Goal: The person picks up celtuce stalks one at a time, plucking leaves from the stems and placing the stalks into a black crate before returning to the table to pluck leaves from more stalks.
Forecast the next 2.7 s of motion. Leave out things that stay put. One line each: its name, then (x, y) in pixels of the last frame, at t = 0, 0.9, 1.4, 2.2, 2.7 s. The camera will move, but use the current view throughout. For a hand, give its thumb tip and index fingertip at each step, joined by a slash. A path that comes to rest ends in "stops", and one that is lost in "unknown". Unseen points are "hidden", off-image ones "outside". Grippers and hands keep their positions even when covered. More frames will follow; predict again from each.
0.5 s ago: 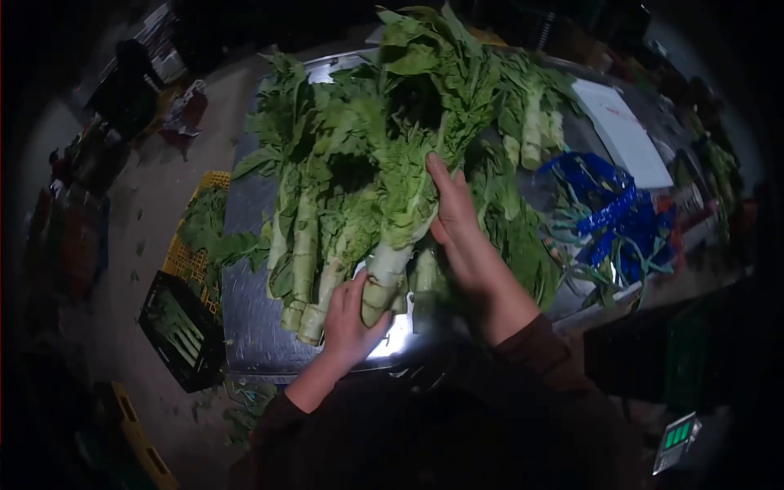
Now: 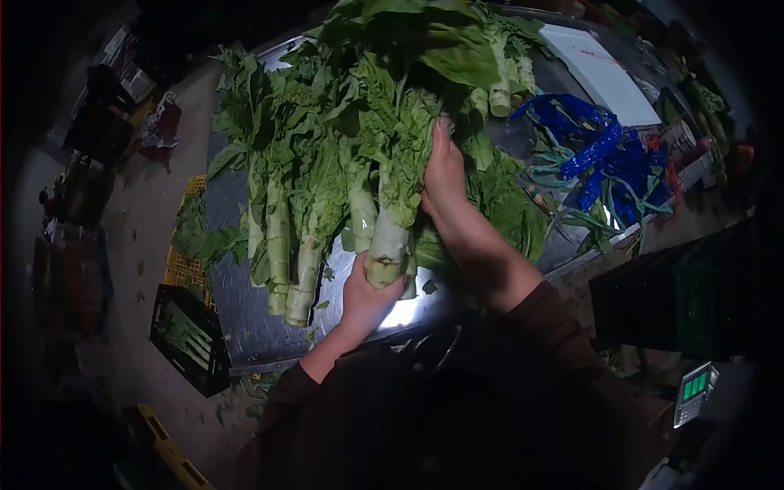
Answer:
large leafy celtuce stalk: (402, 149) (401, 140) (375, 154) (380, 162) (380, 166)
handful of celtuce leaves: hidden hidden hidden (265, 156) (252, 185)
left hand: (403, 280)/(380, 255) (404, 273)/(371, 249) (375, 134)/(331, 93) (298, 157)/(273, 175) (359, 126)/(343, 105)
right hand: (441, 121)/(417, 123) (428, 118)/(402, 132) (389, 150)/(381, 169) (403, 162)/(378, 173) (396, 162)/(370, 177)

